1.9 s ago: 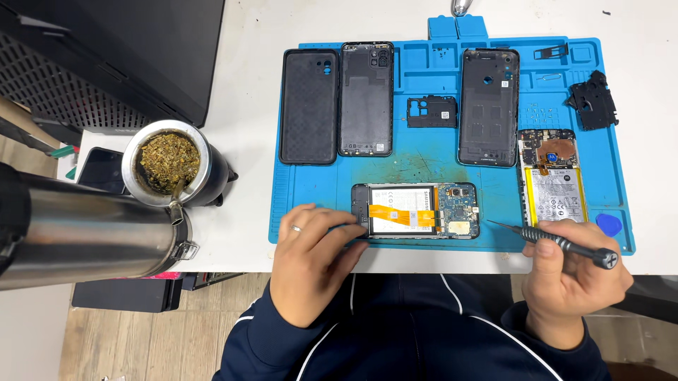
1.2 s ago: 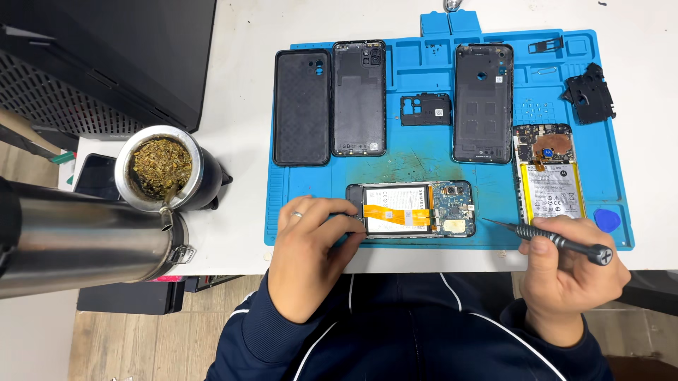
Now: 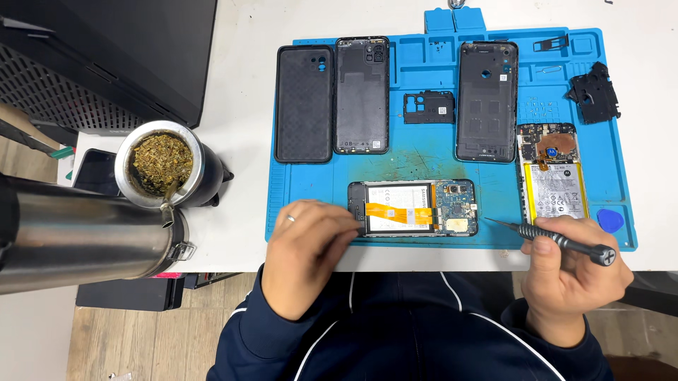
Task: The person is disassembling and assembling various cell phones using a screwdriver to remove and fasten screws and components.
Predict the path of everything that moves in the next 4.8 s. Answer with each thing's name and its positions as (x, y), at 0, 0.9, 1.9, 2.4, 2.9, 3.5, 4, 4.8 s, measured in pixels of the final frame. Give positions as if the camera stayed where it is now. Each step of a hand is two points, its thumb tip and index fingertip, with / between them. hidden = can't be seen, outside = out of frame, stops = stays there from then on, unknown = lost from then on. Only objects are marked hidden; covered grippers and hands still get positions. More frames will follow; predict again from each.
left hand: (355, 229)/(358, 225) (350, 240)/(362, 236) (351, 241)/(361, 238) (357, 239)/(361, 234) (359, 232)/(362, 242) (361, 233)/(365, 238) (358, 235)/(360, 234) (352, 246)/(363, 240)

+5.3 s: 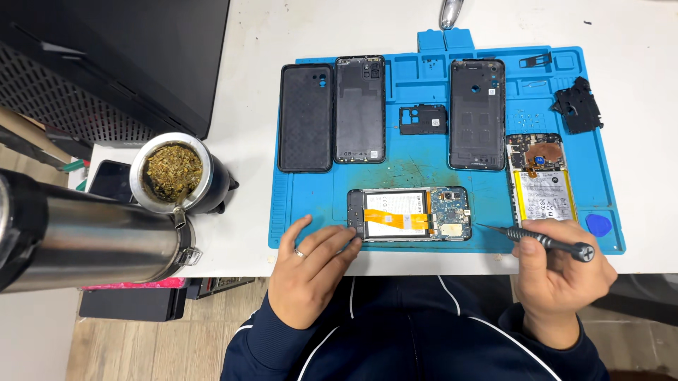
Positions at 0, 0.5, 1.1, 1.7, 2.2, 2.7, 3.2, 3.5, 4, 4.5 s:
black precision screwdriver: (537, 239) (541, 240) (538, 240) (400, 224) (389, 223) (386, 224) (364, 224) (370, 224) (371, 219) (366, 233)
left hand: (344, 251)/(359, 243) (312, 238)/(316, 244) (336, 245)/(353, 236) (335, 244)/(346, 231) (321, 244)/(342, 234) (324, 248)/(341, 237) (326, 249)/(340, 239) stops
right hand: (531, 240)/(533, 226) (535, 239)/(536, 225) (534, 239)/(539, 228) (401, 225)/(394, 217) (389, 226)/(387, 217) (379, 226)/(380, 220) (368, 222)/(357, 220) (350, 230)/(350, 230) (356, 225)/(359, 226) (351, 237)/(352, 238)

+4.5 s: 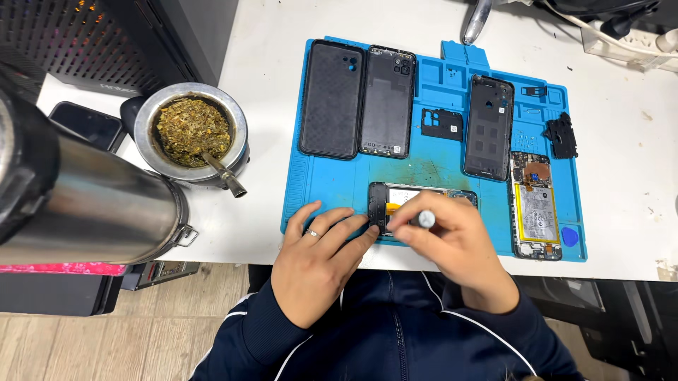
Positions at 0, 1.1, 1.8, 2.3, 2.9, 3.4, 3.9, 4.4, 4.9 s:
black precision screwdriver: (410, 223) (416, 226) (416, 226) (418, 217) (415, 220) (422, 215) (418, 232) (416, 224) (414, 228)
right hand: (394, 227)/(392, 227) (415, 230)/(401, 228) (411, 233)/(397, 227) (399, 215)/(389, 213) (397, 219)/(386, 221) (407, 205)/(423, 224) (412, 230)/(397, 228) (396, 226)/(395, 234) (397, 215)/(396, 221)

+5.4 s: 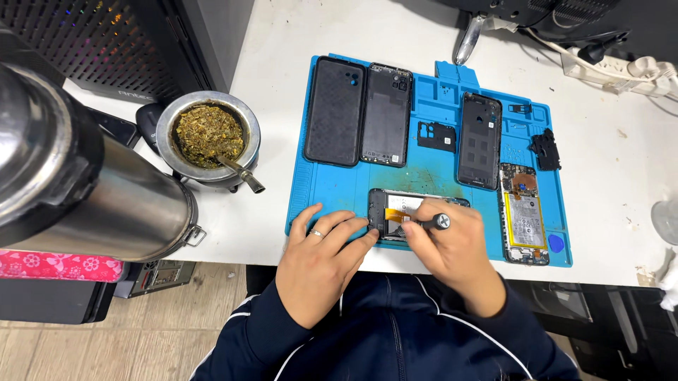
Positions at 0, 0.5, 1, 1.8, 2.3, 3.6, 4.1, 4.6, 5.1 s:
black precision screwdriver: (420, 225) (410, 229) (417, 218) (421, 206) (424, 193) (416, 201) (411, 186) stops
right hand: (408, 221)/(420, 229) (418, 228)/(398, 225) (401, 218)/(394, 220) (411, 197)/(444, 228) (427, 190)/(413, 197) (406, 204)/(400, 204) (396, 184)/(395, 181) (391, 185)/(405, 191) (395, 190)/(399, 189)

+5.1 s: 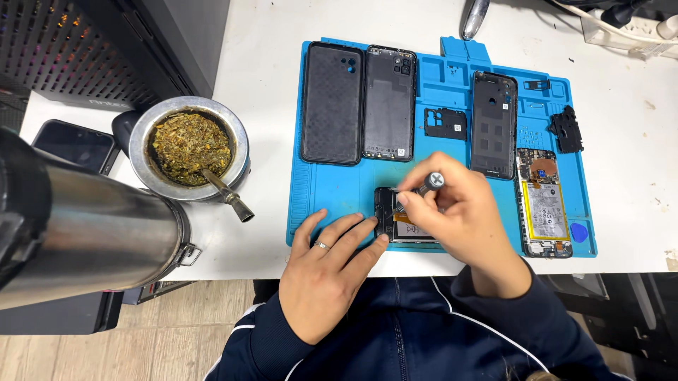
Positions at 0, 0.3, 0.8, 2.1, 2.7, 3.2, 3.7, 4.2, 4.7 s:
black precision screwdriver: (420, 192) (413, 196) (408, 203) (419, 196) (427, 195) (424, 197) (419, 204) (423, 195) (419, 207)
right hand: (400, 194)/(405, 193) (413, 201)/(402, 198) (403, 211)/(401, 203) (398, 205)/(407, 202) (412, 188)/(432, 209) (412, 197)/(413, 201) (423, 205)/(399, 212) (404, 193)/(389, 192) (401, 201)/(424, 215)

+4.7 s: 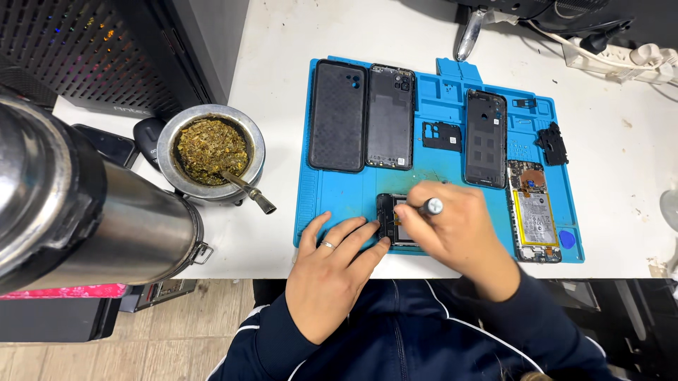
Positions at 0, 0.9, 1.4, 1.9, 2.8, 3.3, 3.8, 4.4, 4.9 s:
black precision screwdriver: (418, 211) (424, 196) (429, 213) (446, 160) (429, 168) (427, 174) (420, 169) (419, 165) (416, 158)
right hand: (401, 204)/(423, 218) (411, 194)/(394, 197) (413, 204)/(438, 222) (451, 159)/(437, 178) (433, 168)/(426, 187) (407, 173)/(402, 171) (408, 163)/(396, 169) (401, 166)/(397, 176) (400, 163)/(390, 164)

